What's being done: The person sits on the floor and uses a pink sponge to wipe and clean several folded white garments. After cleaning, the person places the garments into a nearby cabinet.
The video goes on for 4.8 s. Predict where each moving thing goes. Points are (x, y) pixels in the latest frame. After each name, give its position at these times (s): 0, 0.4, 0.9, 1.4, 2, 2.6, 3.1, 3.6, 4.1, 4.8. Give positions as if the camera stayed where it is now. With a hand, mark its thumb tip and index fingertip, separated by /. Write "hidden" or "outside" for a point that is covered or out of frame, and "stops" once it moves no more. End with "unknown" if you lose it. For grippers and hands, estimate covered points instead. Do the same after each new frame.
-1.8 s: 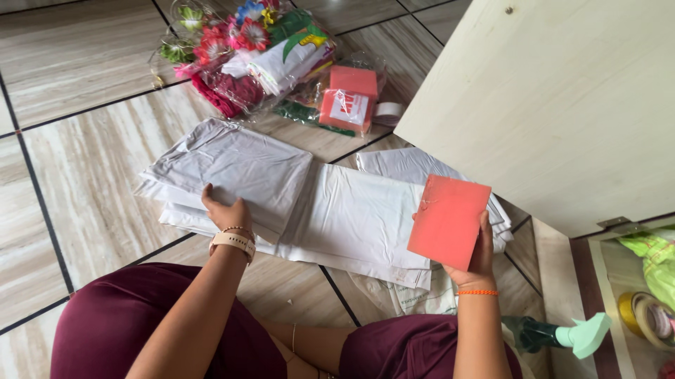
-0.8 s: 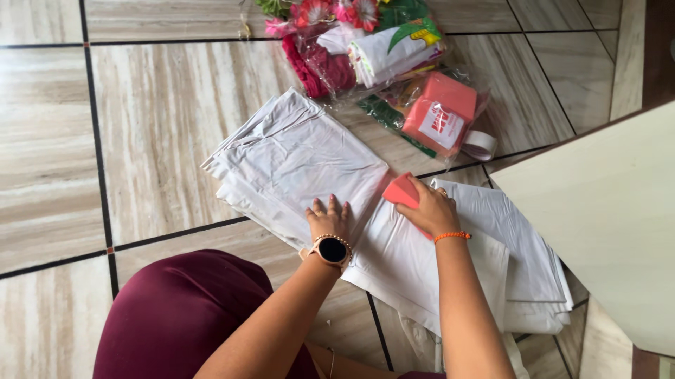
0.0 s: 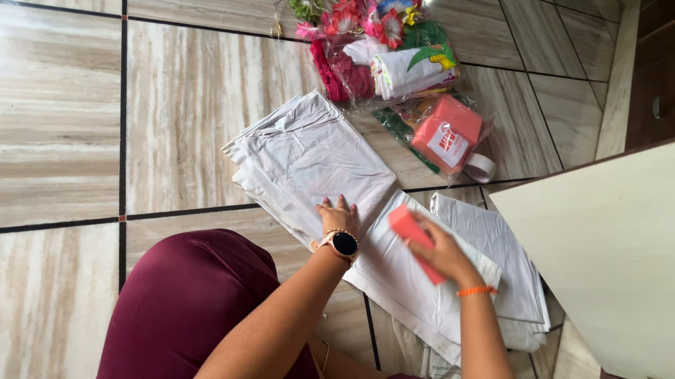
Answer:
pink sponge: (417, 242) (383, 247) (419, 249) (389, 262) (462, 253) (382, 334) (457, 292) (408, 286) (408, 279) (444, 283)
left hand: (335, 242)/(351, 204) (324, 247)/(351, 202) (333, 232)/(350, 200) (342, 221)/(351, 200) (342, 229)/(351, 198) (342, 220)/(352, 197) (342, 220)/(352, 196) (340, 233)/(352, 198) (339, 232)/(353, 194) (338, 248)/(356, 194)
right hand: (408, 244)/(415, 213) (375, 266)/(383, 224) (417, 270)/(427, 233) (381, 282)/(396, 244) (455, 267)/(474, 234) (378, 345)/(375, 303) (445, 291)/(476, 263) (399, 282)/(414, 251) (392, 293)/(426, 261) (455, 271)/(464, 258)

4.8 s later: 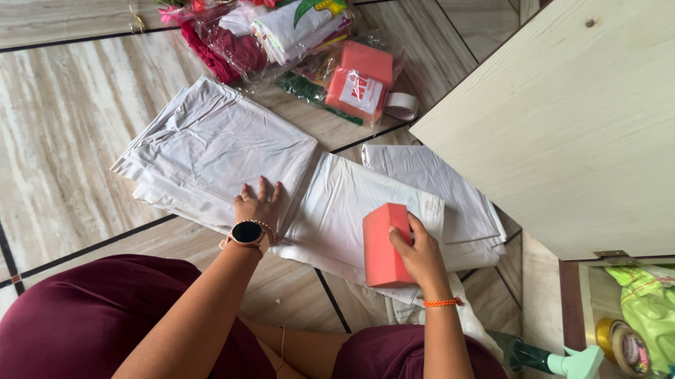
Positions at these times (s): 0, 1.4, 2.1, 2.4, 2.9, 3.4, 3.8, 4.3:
pink sponge: (388, 245) (440, 231) (480, 235) (400, 227) (334, 240) (344, 272) (344, 267) (334, 256)
folded white garment: (290, 187) (290, 187) (295, 183) (293, 177) (296, 175) (244, 142) (233, 164) (226, 169)
left hand: (275, 243)/(278, 182) (330, 259)/(334, 199) (347, 237)/(369, 229) (330, 216)/(352, 196) (325, 209)/(340, 191) (274, 188)/(263, 167) (212, 184)/(195, 198) (298, 172)/(257, 132)
right hand: (393, 231)/(404, 214) (455, 235)/(465, 215) (506, 259)/(512, 226) (407, 245)/(425, 215) (339, 263)/(344, 229) (377, 290)/(367, 245) (360, 276)/(362, 239) (334, 269)/(343, 234)

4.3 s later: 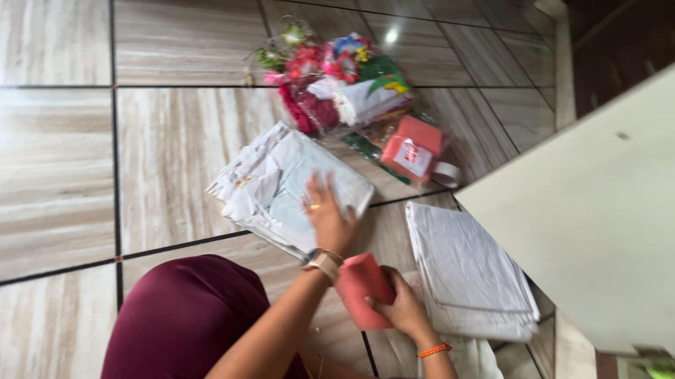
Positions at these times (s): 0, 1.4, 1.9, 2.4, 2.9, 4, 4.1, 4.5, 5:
pink sponge: (365, 292) (303, 274) (303, 293) stops
folded white garment: (293, 192) (293, 192) (286, 209) (379, 164) (356, 259) (360, 250) (358, 253) (419, 256) outside
left hand: (351, 209)/(327, 172) (357, 220)/(346, 179) (368, 231)/(353, 189) (333, 172)/(300, 172) (340, 220)/(314, 221) (349, 227)/(335, 219) (352, 232)/(337, 222) (439, 295)/(414, 268) outside
right hand: (369, 299)/(380, 269) (342, 275)/(342, 253) (351, 238)/(350, 231) (387, 202)/(410, 188) (372, 344)/(372, 327) (362, 317)/(349, 309) (363, 321)/(350, 313) (422, 345)/(401, 322) outside

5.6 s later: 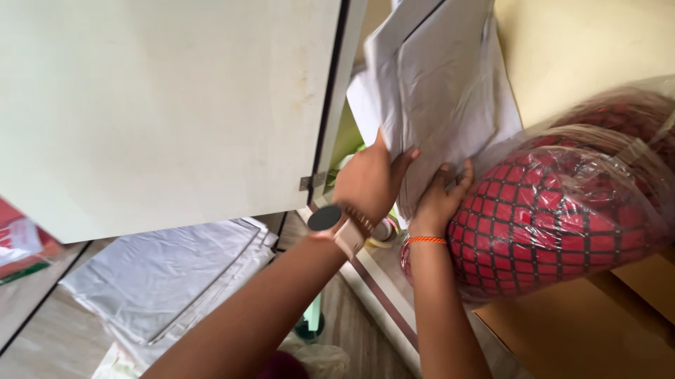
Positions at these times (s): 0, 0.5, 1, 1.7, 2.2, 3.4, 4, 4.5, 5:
folded white garment: (438, 95) (444, 100) (456, 98) (484, 104) (469, 104) hidden hidden hidden hidden
folded white garment: (163, 279) (163, 279) (163, 279) (163, 279) (163, 279) (163, 279) (163, 279) (168, 289) (91, 365)
left hand: (416, 152)/(390, 136) (405, 134)/(383, 142) (409, 156)/(391, 161) (392, 130)/(371, 126) (377, 189)/(361, 158) outside outside outside outside
right hand: (447, 165)/(467, 157) (398, 183)/(422, 146) (412, 177)/(432, 141) (386, 158)/(410, 124) (399, 201)/(407, 157) (162, 358)/(172, 309) (164, 329)/(184, 299) (150, 342)/(160, 338) outside

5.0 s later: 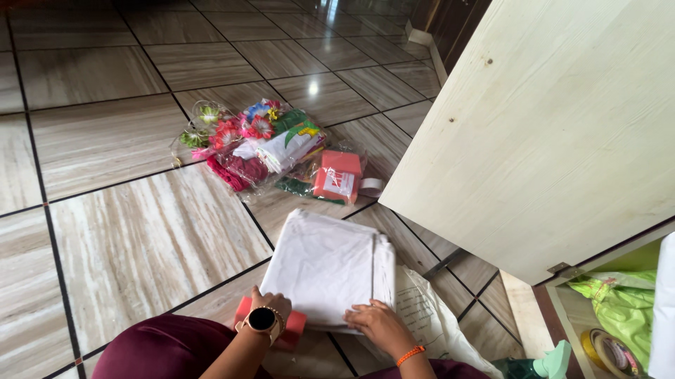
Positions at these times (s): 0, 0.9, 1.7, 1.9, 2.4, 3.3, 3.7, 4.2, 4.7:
pink sponge: (271, 320) (357, 251) (337, 275) (301, 315) (356, 262) (274, 227) (233, 240) (294, 235) (262, 321)
folded white garment: (330, 270) (314, 270) stops
left hand: (280, 315)/(281, 309) (310, 261)/(295, 239) (291, 277)/(304, 246) (290, 279)/(302, 248) (293, 284)/(298, 255) (299, 331)/(292, 311) (301, 334)/(295, 314) (297, 332)/(292, 311) (270, 279)/(257, 260)
right hand: (352, 325)/(346, 320) (360, 277)/(370, 249) (346, 301)/(350, 271) (315, 343)/(310, 311) (366, 284)/(370, 257) (287, 245)/(304, 225) (252, 237)/(255, 230) (328, 254)/(323, 228) (318, 342)/(294, 311)

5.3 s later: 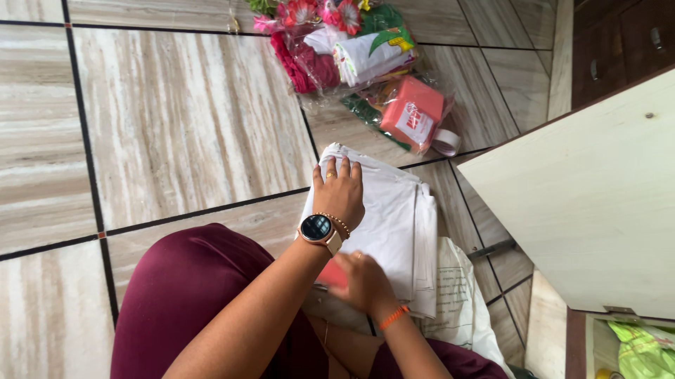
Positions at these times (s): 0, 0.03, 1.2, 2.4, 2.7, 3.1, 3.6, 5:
pink sponge: (334, 274) (331, 280) (351, 242) (403, 287) (405, 276) (378, 298) (448, 267) (413, 307)
folded white garment: (369, 228) (369, 228) (369, 228) (369, 228) (369, 228) (369, 228) (369, 228) (405, 213)
left hand: (350, 192)/(352, 163) (349, 193)/(352, 163) (362, 186)/(356, 160) (336, 205)/(330, 173) (332, 212)/(325, 178) (340, 214)/(315, 192) (344, 203)/(317, 195) (368, 207)/(351, 170)
right hand: (332, 288)/(335, 257) (335, 293)/(335, 260) (343, 252)/(352, 239) (401, 314)/(406, 271) (405, 306)/(411, 264) (385, 320)/(384, 275) (446, 289)/(459, 255) (423, 337)/(408, 285)

